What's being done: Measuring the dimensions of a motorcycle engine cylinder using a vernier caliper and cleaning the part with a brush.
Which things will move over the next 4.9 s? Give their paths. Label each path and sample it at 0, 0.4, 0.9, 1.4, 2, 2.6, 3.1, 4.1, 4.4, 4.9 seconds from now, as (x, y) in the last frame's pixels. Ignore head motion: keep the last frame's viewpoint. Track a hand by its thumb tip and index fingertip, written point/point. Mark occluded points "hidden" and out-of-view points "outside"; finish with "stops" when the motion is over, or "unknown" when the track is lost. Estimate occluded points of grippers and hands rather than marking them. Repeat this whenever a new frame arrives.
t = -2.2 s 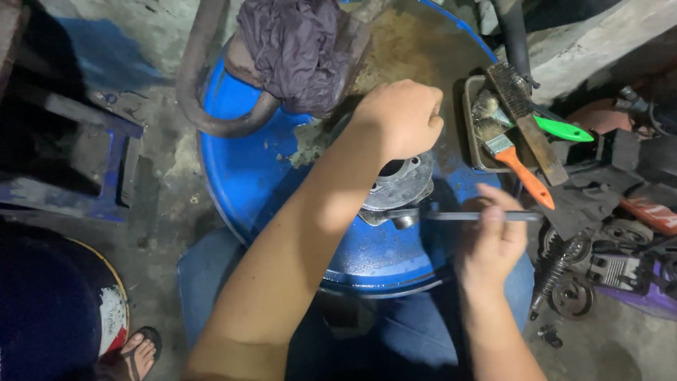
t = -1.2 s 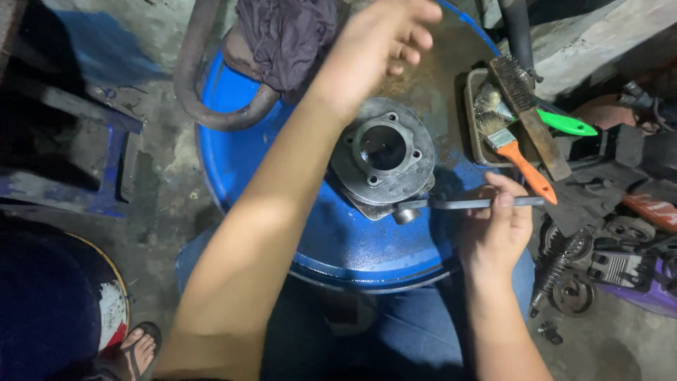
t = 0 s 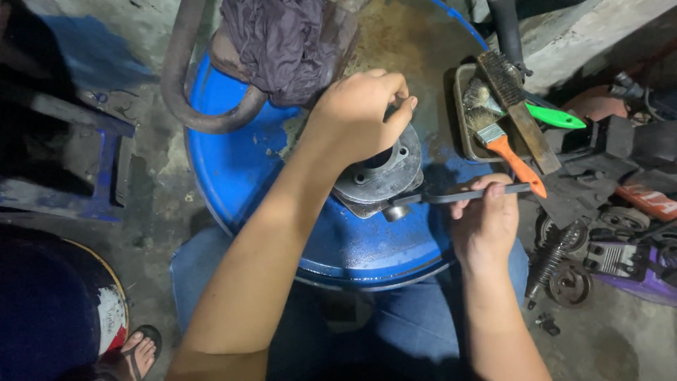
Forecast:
small black cleaning brush: (460, 196) (462, 197) (457, 204) (457, 201) (460, 195) (446, 203) (463, 195) (443, 201) (449, 200) (470, 195)
right hand: (495, 187)/(478, 191) (496, 185)/(480, 190) (486, 189)/(470, 198) (490, 187)/(476, 194) (495, 187)/(477, 190) (479, 195)/(461, 198) (500, 188)/(483, 191) (477, 194)/(457, 195) (482, 192)/(462, 193) (508, 190)/(487, 193)

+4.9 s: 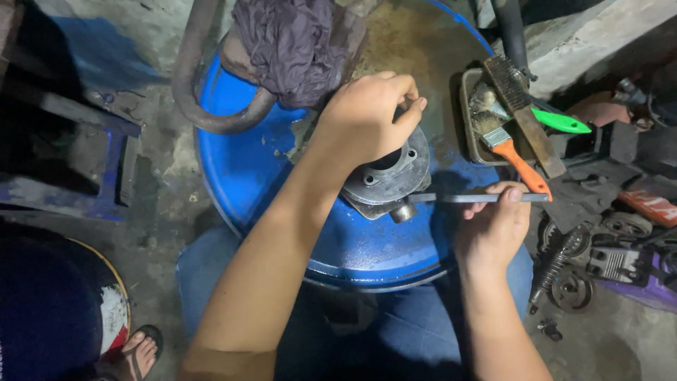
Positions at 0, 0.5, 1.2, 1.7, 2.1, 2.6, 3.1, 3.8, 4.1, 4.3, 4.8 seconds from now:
small black cleaning brush: (477, 198) (456, 203) (446, 204) (455, 218) (450, 219) (461, 215) (436, 222) (438, 222) (452, 213) (472, 203) (433, 212)
right hand: (515, 193)/(494, 195) (489, 194)/(472, 197) (480, 196)/(459, 195) (490, 217)/(469, 214) (485, 217)/(467, 215) (497, 214)/(477, 211) (469, 221)/(448, 216) (471, 222)/(450, 218) (485, 207)/(468, 208) (504, 196)/(491, 200) (462, 204)/(442, 206)

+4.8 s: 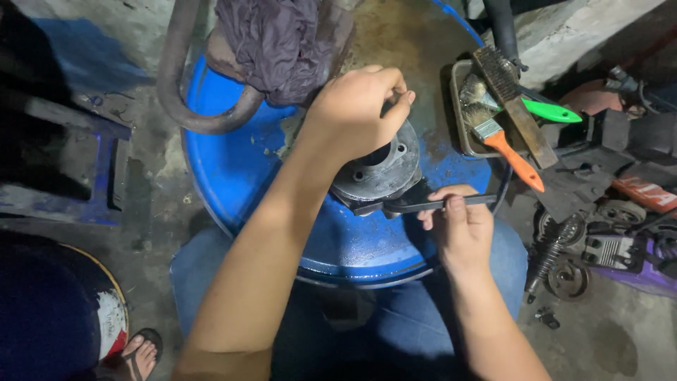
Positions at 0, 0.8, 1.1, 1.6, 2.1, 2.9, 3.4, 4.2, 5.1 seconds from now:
small black cleaning brush: (425, 206) (498, 209) (464, 212) (289, 152) (307, 174) (305, 173) (311, 180) (304, 173) (293, 166)
orange-handled paintbrush: (504, 146) (504, 146) (504, 146) (503, 146) (522, 137) (550, 115) (549, 125) (601, 134) (387, 268)
left hand: (410, 97)/(398, 101) (447, 180)/(470, 160) (461, 209)/(466, 202) (313, 154)/(317, 148) (319, 170)/(333, 160) (318, 180)/(324, 165) (326, 181)/(332, 170) (315, 175)/(321, 164) (305, 168)/(307, 155)
right hand: (454, 198)/(435, 200) (519, 214)/(526, 210) (502, 245)/(496, 179) (513, 171)/(534, 164) (509, 139)/(523, 140) (551, 114)/(544, 104) (549, 124)/(545, 104) (587, 145)/(605, 121) (379, 281)/(376, 267)

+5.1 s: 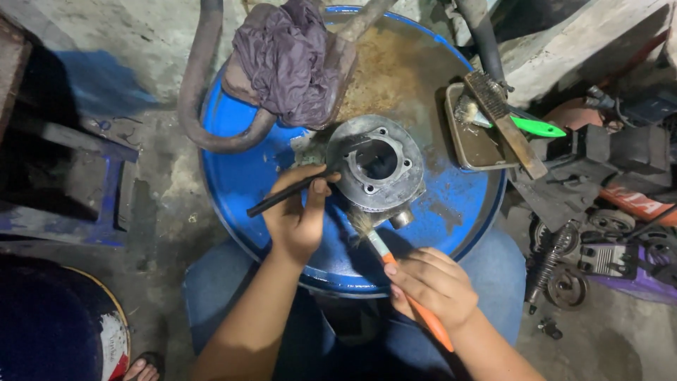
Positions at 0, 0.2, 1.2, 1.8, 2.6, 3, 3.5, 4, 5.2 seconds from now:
orange-handled paintbrush: (398, 273) (404, 263) (441, 249) (466, 232) (468, 225) (487, 185) (490, 185) (479, 188) (444, 234)
right hand: (392, 286)/(388, 272) (400, 277)/(398, 265) (439, 264)/(438, 253) (472, 237)/(466, 225) (479, 224)/(464, 214) (500, 175)/(481, 175) (494, 179)/(484, 173) (487, 182)/(475, 174) (441, 227)/(429, 226)

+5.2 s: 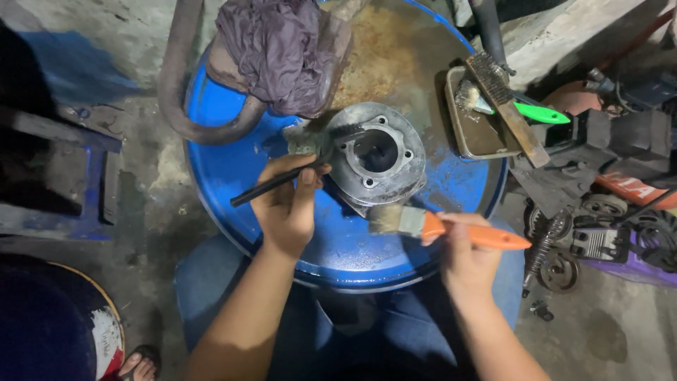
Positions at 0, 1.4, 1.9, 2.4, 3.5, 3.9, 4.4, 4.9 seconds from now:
orange-handled paintbrush: (446, 228) (416, 257) (413, 266) (405, 262) (442, 239) (485, 216) (478, 241) (475, 240)
right hand: (443, 220)/(430, 218) (420, 273)/(418, 249) (415, 281)/(407, 254) (393, 274)/(398, 256) (445, 237)/(442, 230) (488, 214)/(487, 204) (486, 242)/(479, 231) (478, 238)/(471, 233)

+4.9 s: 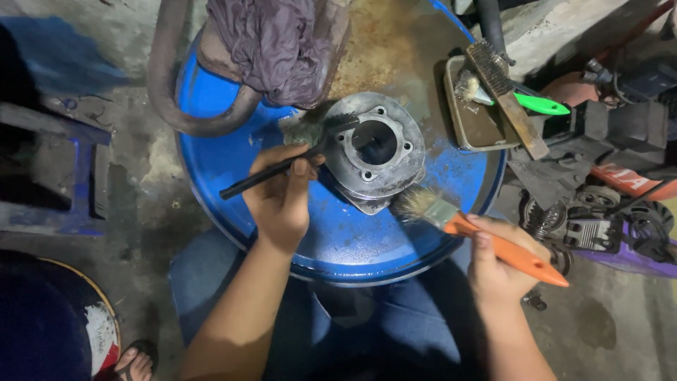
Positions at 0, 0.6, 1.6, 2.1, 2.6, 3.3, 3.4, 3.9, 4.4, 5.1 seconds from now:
orange-handled paintbrush: (476, 234) (467, 231) (519, 133) (616, 99) (568, 124) (498, 232) (483, 229) (486, 220) (476, 227) (471, 235)
right hand: (479, 231)/(472, 227) (466, 233)/(458, 224) (512, 129)/(532, 136) (620, 104)/(622, 90) (574, 127)/(580, 109) (508, 224)/(494, 227) (484, 220)/(474, 218) (489, 209)/(481, 212) (480, 221)/(477, 235) (479, 233)/(465, 225)

